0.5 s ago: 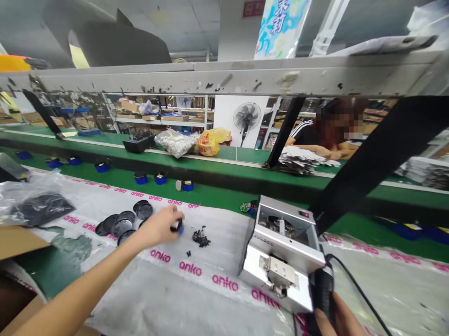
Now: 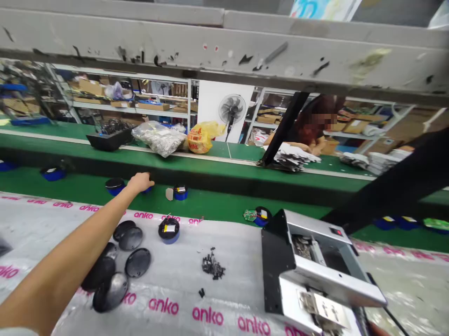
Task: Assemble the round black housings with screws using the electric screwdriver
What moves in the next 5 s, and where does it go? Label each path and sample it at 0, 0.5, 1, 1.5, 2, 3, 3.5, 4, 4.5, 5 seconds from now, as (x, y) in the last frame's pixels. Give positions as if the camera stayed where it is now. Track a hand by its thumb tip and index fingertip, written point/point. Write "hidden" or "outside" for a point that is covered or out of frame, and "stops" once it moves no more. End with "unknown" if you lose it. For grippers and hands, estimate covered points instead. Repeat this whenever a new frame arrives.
round black and blue housing: (146, 186) outside outside outside outside outside outside outside outside outside
small round circuit board: hidden hidden hidden (225, 311) (220, 314) outside outside outside outside outside
left hand: (169, 175)/(164, 175) outside (223, 250)/(217, 252) (220, 264)/(219, 275) (218, 286)/(212, 305) outside/(240, 311) outside outside outside/(237, 320) (231, 332)/(238, 318)

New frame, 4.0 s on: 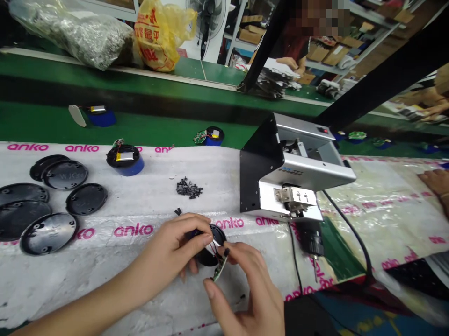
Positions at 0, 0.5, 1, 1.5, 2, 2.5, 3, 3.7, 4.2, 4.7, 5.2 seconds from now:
round black and blue housing: (208, 245) (200, 242) (201, 242) (207, 242) (204, 241) (201, 244) (199, 247) (207, 251) (206, 251) (205, 251) (198, 246)
round black plastic lid: (86, 199) (86, 199) (86, 199) (86, 199) (86, 199) (80, 201) (222, 262) (244, 266) (236, 270) (232, 263) (211, 250)
small round circuit board: (221, 266) (211, 247) (207, 242) (208, 242) (207, 243) (204, 244) (202, 245) (210, 250) (209, 249) (208, 249) hidden
left hand: (214, 236)/(216, 243) (215, 236)/(214, 224) (209, 233)/(215, 221) (209, 230)/(217, 221) (210, 236)/(216, 225) (205, 243)/(205, 266) (210, 240)/(210, 231) (216, 248)/(201, 237) (215, 247)/(201, 236) (213, 247)/(202, 236) (195, 241)/(210, 223)
right hand: (216, 276)/(224, 248) (212, 260)/(211, 228) (211, 253)/(202, 241) (216, 254)/(206, 237) (213, 253)/(207, 238) (72, 225)/(56, 218) (229, 279)/(193, 260) (243, 282)/(244, 242) (238, 283)/(237, 255) (230, 277)/(225, 243) (214, 265)/(201, 232)

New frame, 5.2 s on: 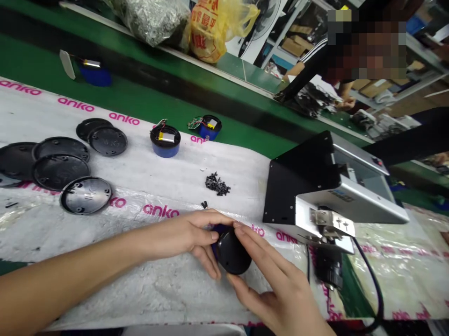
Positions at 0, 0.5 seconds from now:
left hand: (227, 239)/(239, 225) (225, 235)/(246, 234)

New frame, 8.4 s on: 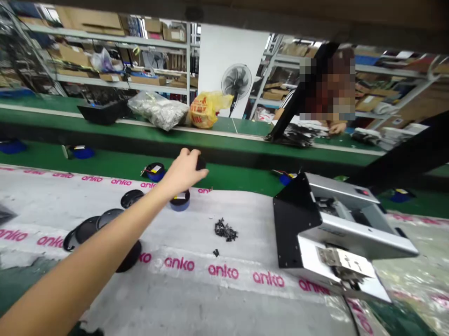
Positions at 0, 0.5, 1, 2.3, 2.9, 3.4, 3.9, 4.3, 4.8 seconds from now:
round black and blue housing: (199, 164) (189, 176) stops
round black and blue housing: (154, 172) (157, 164) (275, 324) (264, 304) (264, 304) (264, 304) hidden hidden hidden
round black plastic lid: (199, 161) (188, 169) stops
small round circuit board: hidden hidden hidden (268, 283) (278, 294) (273, 300) (259, 299) (258, 299) (252, 300)
tiny black plastic piece: hidden hidden hidden (241, 263) (241, 271) (240, 271) (246, 282) (247, 283) hidden
left hand: (210, 173)/(206, 159) (167, 169)/(164, 161) (269, 311)/(270, 261) (246, 273)/(244, 263) (245, 278)/(243, 269) (244, 274)/(242, 266) (249, 282)/(247, 274) (250, 285)/(248, 277) (250, 288)/(247, 279)

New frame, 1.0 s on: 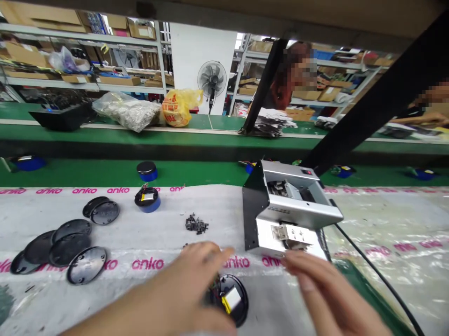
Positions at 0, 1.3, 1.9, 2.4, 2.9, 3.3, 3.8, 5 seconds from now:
round black and blue housing: (229, 301) (215, 285) (215, 285) (215, 285) hidden hidden hidden (221, 286)
small round circuit board: hidden (223, 265) (231, 273) (224, 279) (215, 282) (212, 282) (209, 284) (238, 302)
tiny black plastic piece: hidden (203, 252) (203, 259) (199, 259) (202, 268) (202, 269) hidden hidden
left hand: (227, 290)/(232, 246) (206, 260)/(207, 252) (205, 265)/(205, 258) (201, 261)/(203, 254) (203, 267)/(204, 261) (204, 270)/(205, 263) (206, 273)/(204, 265) (230, 320)/(232, 283)
right hand: (282, 283)/(270, 267) (225, 264)/(228, 266) (232, 275)/(235, 283) (205, 300)/(216, 261) (200, 291)/(207, 267) (204, 282)/(206, 265) (208, 276)/(211, 278) (241, 313)/(237, 279)

